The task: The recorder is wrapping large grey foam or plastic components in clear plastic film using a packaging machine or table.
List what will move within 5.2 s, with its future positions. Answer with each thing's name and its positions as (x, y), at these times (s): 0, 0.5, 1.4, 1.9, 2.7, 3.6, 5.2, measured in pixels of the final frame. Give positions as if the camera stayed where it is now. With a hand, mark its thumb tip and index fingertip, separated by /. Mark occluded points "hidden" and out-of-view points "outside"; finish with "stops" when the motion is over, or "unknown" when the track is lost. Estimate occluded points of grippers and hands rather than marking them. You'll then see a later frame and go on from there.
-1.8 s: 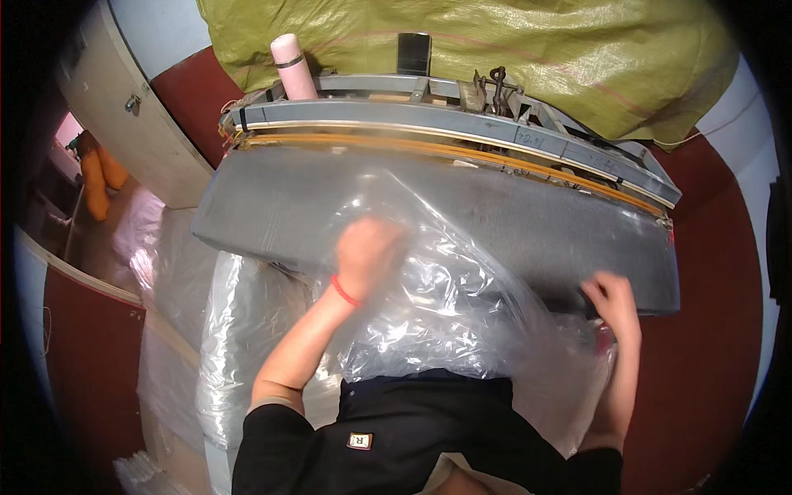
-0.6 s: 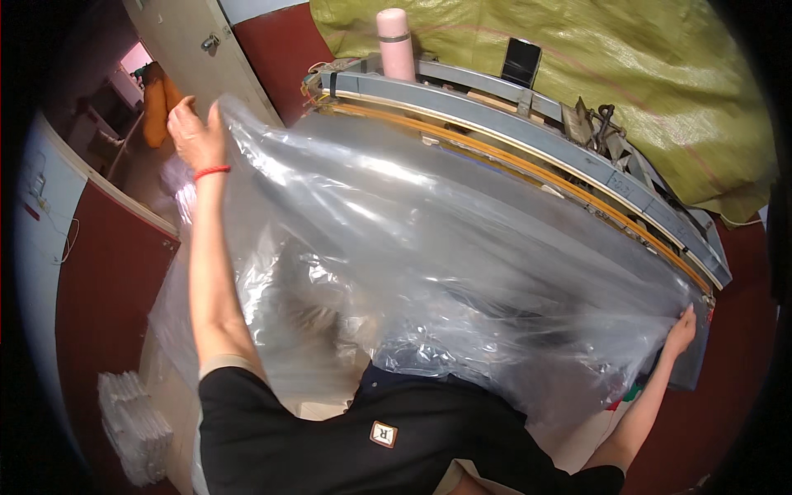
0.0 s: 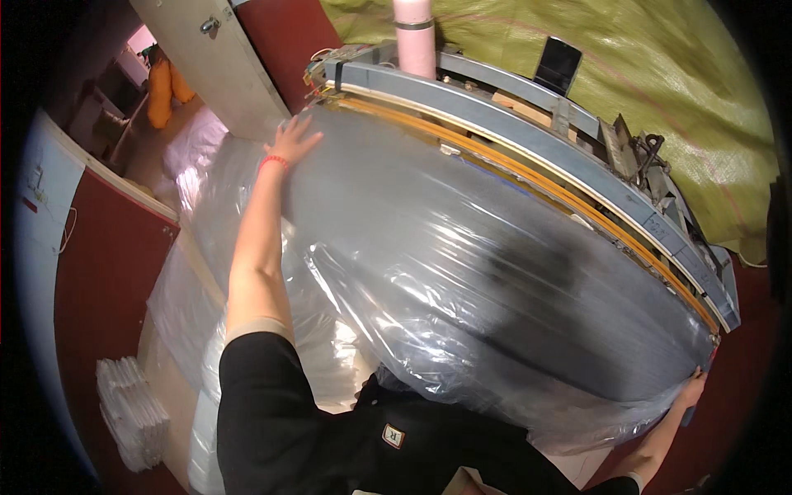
clear plastic film sheet: (445, 278) (414, 281) (332, 334) (356, 323) (393, 309) (579, 377) (602, 372)
left hand: (318, 136)/(307, 117) (266, 238)/(265, 231) (214, 286)/(219, 280) (334, 370)/(324, 287) (214, 399)/(201, 372) (627, 282)/(623, 275) (640, 337)/(634, 336)
right hand: (701, 365)/(701, 374) (711, 354)/(712, 358) (462, 304)/(461, 278) (539, 289)/(507, 275) (612, 313)/(607, 301) (603, 439)/(613, 427) (682, 322)/(678, 320)

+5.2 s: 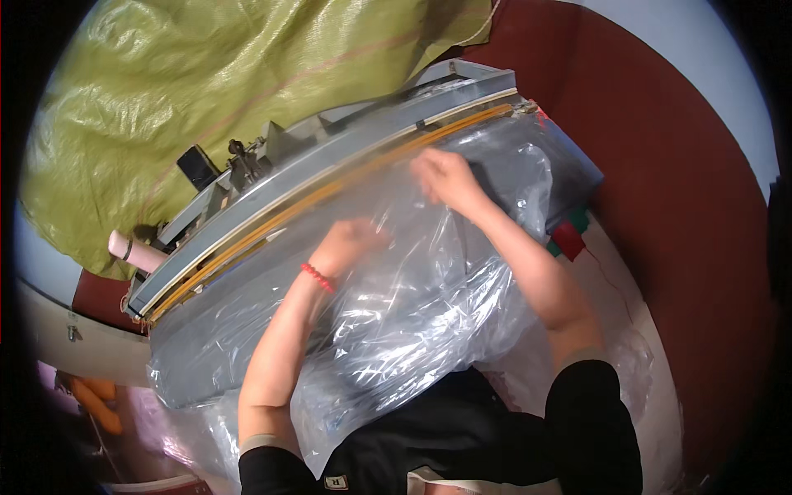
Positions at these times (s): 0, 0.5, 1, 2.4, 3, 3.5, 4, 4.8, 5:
clear plastic film sheet: (396, 291) (421, 275) (422, 280) (316, 347) (339, 332) (339, 293) (329, 295) (280, 346) (307, 344)
left hand: (386, 236)/(386, 240) (308, 346)/(316, 345) (308, 346)/(307, 348) (179, 385)/(171, 382) (219, 315)/(215, 314) (168, 304)/(171, 307) (164, 311)/(168, 306) (177, 359)/(178, 362) (224, 368)/(204, 354)
right hand: (413, 173)/(416, 174) (536, 153)/(540, 151) (562, 155)/(568, 157) (588, 147)/(591, 146) (624, 136)/(617, 134) (491, 110)/(492, 111) (511, 107)/(514, 108) (346, 235)/(351, 230) (488, 159)/(495, 160)

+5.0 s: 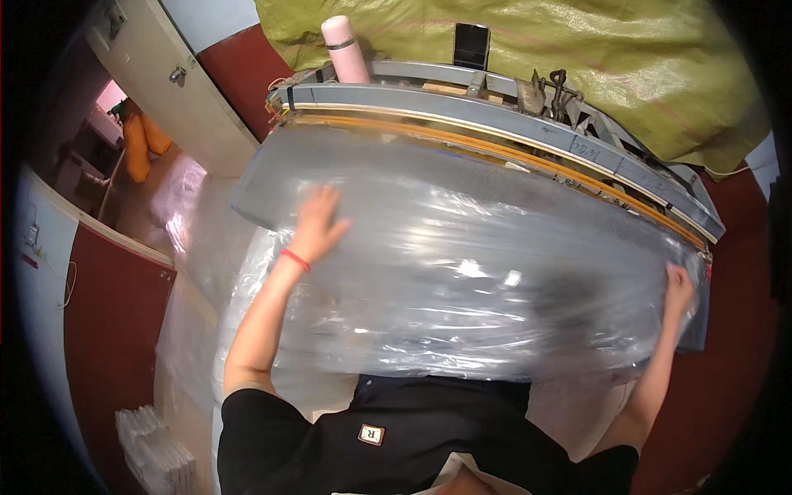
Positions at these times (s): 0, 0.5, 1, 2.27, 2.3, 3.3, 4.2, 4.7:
clear plastic film sheet: (458, 272) (458, 288) (453, 293) (470, 286) (471, 287) (507, 256) (538, 287) (511, 309)
left hand: (347, 222)/(337, 194) (363, 223)/(351, 189) (353, 206)/(350, 193) (398, 182)/(395, 167) (399, 176)/(397, 164) (329, 118)/(328, 125) (294, 215)/(287, 210) (305, 249)/(313, 249)
right hand: (671, 267)/(672, 272) (686, 302)/(686, 310) (690, 303)/(690, 311) (696, 337)/(694, 341) (696, 341)/(694, 344) (683, 231)/(683, 239) (694, 359)/(690, 369) (699, 235)/(697, 215)

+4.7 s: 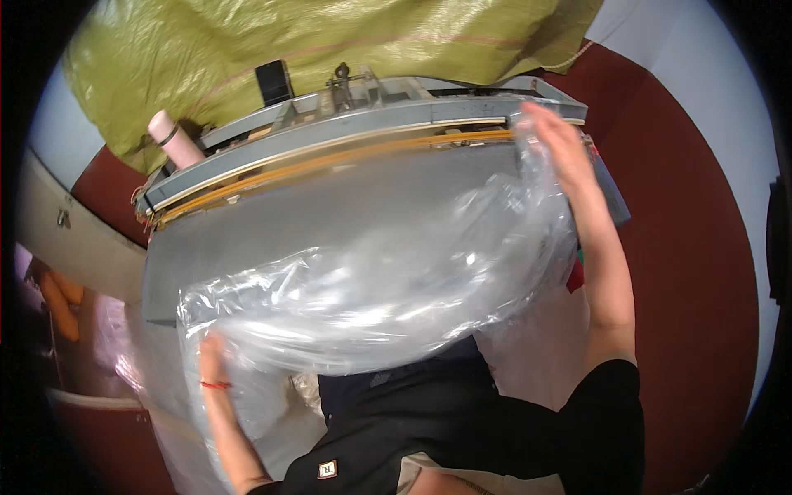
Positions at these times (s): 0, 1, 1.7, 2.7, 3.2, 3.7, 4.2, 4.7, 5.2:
clear plastic film sheet: (390, 291) (375, 285) (407, 301) (410, 312) (292, 302) (344, 275) (440, 268) (450, 264) (372, 313)
left hand: (215, 334)/(222, 330) (347, 170)/(338, 168) (380, 365)/(370, 332) (341, 388)/(341, 385) (63, 271)/(60, 275) (156, 261)/(148, 258) (357, 215)/(364, 214) (539, 331)/(541, 319) (108, 398)/(100, 377)
right hand: (535, 123)/(526, 107) (369, 175)/(351, 149) (589, 157)/(581, 160) (610, 158)/(605, 155) (628, 191)/(627, 193) (612, 184)/(616, 185) (596, 175)/(594, 182) (592, 176)/(590, 181) (599, 173)/(600, 176)

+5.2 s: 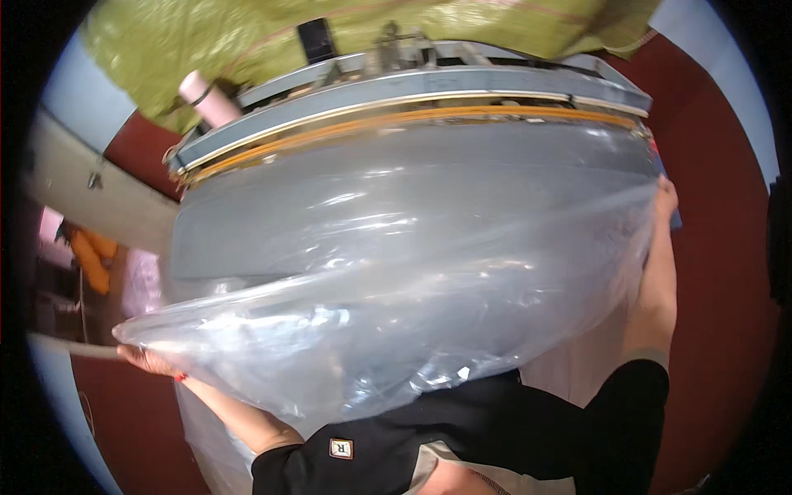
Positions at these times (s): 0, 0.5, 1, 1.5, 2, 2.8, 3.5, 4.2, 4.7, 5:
clear plastic film sheet: (408, 291) (366, 268) (378, 262) (381, 256) (430, 224) (429, 210) (338, 274) (429, 289) (396, 256) (439, 246)
left hand: (126, 351)/(121, 331) (189, 243)/(187, 214) (251, 227)/(244, 218) (263, 192)/(257, 193) (216, 180)/(220, 184) (207, 175)/(213, 173) (223, 234)/(223, 230) (239, 331)/(241, 322) (184, 224)/(169, 217) (186, 227)/(178, 222)
right hand: (658, 174)/(659, 178) (666, 179)/(666, 184) (667, 180)/(667, 186) (693, 206)/(687, 204) (645, 139)/(645, 142) (638, 121)/(633, 126) (480, 113)/(481, 87) (682, 192)/(682, 194) (678, 199)/(681, 202) (673, 198)/(675, 202)

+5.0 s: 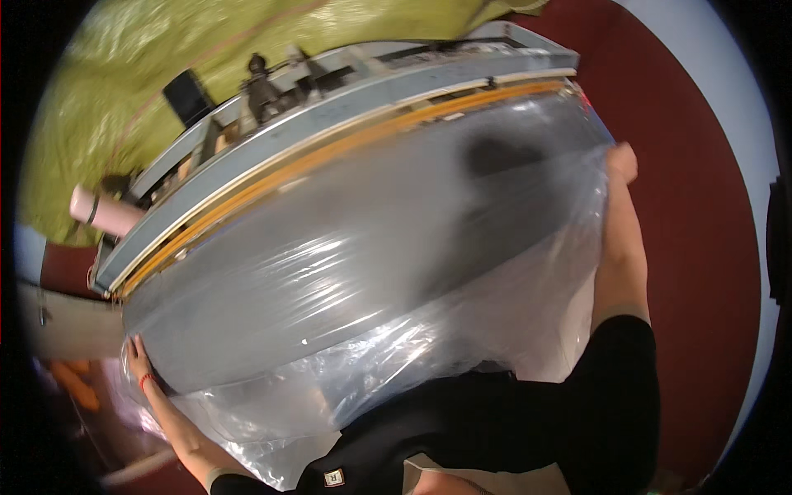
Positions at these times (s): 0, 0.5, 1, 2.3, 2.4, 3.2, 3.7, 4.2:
clear plastic film sheet: (390, 291) (429, 274) (421, 352) (345, 321) (342, 321) (351, 307) (366, 257) (367, 254)
left hand: (139, 334)/(129, 330) (505, 353)/(505, 296) (202, 458)/(196, 444) (219, 303)/(197, 279) (210, 292)/(184, 272) (180, 272)/(179, 272) (141, 268)/(146, 273) (135, 274)/(140, 276)
right hand: (622, 150)/(623, 152) (618, 146)/(618, 147) (621, 146)/(621, 147) (615, 140)/(619, 141) (616, 140)/(620, 142) (627, 132)/(626, 135) (549, 85)/(551, 91) (558, 85)/(559, 88)

